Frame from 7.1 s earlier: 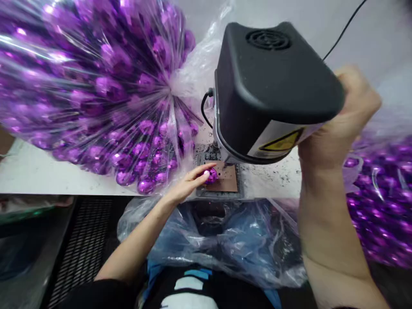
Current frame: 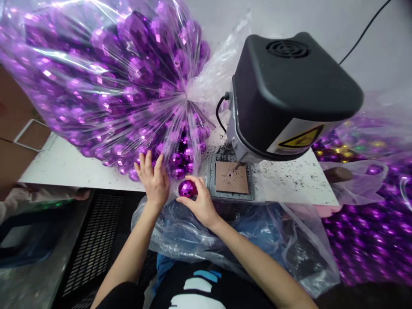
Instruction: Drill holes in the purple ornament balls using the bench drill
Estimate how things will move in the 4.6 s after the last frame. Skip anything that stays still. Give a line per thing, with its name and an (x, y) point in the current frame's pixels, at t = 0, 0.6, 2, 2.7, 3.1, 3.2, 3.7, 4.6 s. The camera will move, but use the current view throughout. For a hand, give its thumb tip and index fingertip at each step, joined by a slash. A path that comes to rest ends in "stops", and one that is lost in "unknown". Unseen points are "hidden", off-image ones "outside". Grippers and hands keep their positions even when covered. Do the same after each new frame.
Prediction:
purple ornament ball: (187, 190) (222, 185) (233, 173) stops
drill feed lever with red knob: hidden (360, 95) (359, 88) (362, 160) (320, 193) (319, 193) (313, 197) (310, 187)
left hand: (165, 169)/(163, 155) (225, 192)/(222, 174) (238, 180)/(234, 165) (239, 181)/(236, 165) (240, 180)/(237, 169) (240, 180)/(236, 168) stops
right hand: (178, 197)/(187, 177) (235, 186)/(228, 184) (400, 36)/(334, 82) (328, 143)/(321, 142) (295, 177)/(292, 174) (294, 178)/(289, 175) (287, 183)/(286, 177) (302, 171)/(293, 165)

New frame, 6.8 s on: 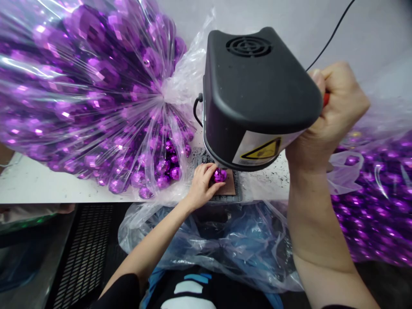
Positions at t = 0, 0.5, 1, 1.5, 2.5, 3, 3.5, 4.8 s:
purple ornament ball: (219, 175) (213, 170) (216, 173) (219, 177) (219, 176) (219, 176) (218, 178) (207, 218)
drill feed lever with red knob: (324, 98) (327, 98) (324, 99) (325, 99) (298, 197) (290, 199) (290, 203) (326, 91)
left hand: (223, 182)/(220, 167) (218, 175)/(214, 164) (222, 178)/(216, 167) (225, 182)/(220, 170) unknown
right hand: (323, 65)/(310, 107) (316, 70)/(320, 107) (322, 65)/(316, 107) (319, 68)/(317, 107) (276, 178)/(270, 179) (267, 183)/(264, 184) (265, 187)/(262, 182) (305, 73)/(305, 109)

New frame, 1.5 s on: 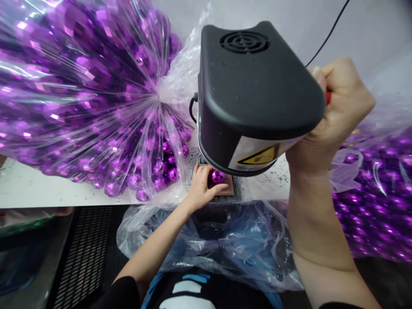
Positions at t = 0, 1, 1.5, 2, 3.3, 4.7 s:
purple ornament ball: (218, 177) (217, 176) (217, 176) (217, 178) (205, 219) hidden
drill feed lever with red knob: (327, 97) (297, 200) (290, 202) (289, 205) (328, 88) (325, 98)
right hand: (322, 63)/(318, 106) (275, 180)/(269, 181) (266, 184)/(262, 185) (264, 188)/(261, 183) (306, 69)/(306, 108) (304, 71)/(304, 107)

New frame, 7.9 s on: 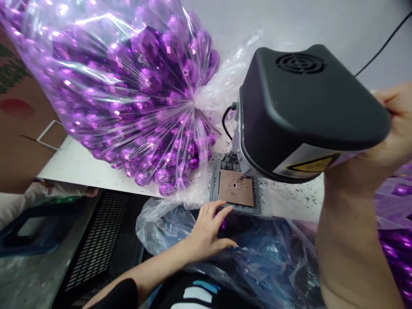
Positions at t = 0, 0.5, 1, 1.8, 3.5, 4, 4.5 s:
purple ornament ball: hidden hidden hidden (227, 175) (236, 186) stops
drill feed lever with red knob: (386, 110) (386, 117) (383, 118) (387, 117) hidden hidden (320, 216)
left hand: (234, 236)/(232, 206) (194, 156)/(200, 151) (207, 159)/(203, 151) (234, 178)/(230, 168) (246, 189)/(244, 179) (247, 190)/(242, 177) (248, 192)/(242, 177)
right hand: (372, 85)/(344, 122) (358, 91)/(346, 120) (360, 91)/(349, 120) (364, 86)/(351, 118) unknown

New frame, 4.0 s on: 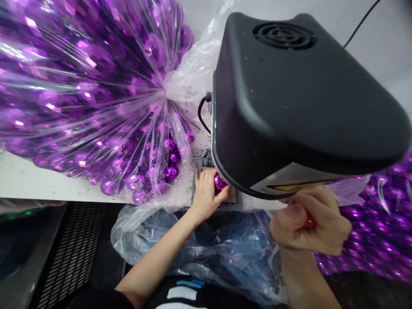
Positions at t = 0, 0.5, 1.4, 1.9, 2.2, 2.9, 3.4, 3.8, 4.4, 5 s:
purple ornament ball: (220, 181) (221, 181) (220, 180) (201, 216) stops
purple ornament ball: hidden hidden hidden hidden hidden (282, 222) (242, 233) (259, 241) (222, 205) (212, 177)
drill feed lever with red knob: hidden (298, 221) hidden hidden (372, 115) (354, 112) stops
left hand: (228, 188)/(223, 175) (229, 191)/(223, 175) (224, 184)/(220, 173) (185, 188)/(189, 180) (170, 171)/(175, 167) (212, 222)/(214, 208) (225, 212)/(225, 208) (208, 246)/(207, 240) (229, 217)/(227, 195) (217, 178)/(213, 170)

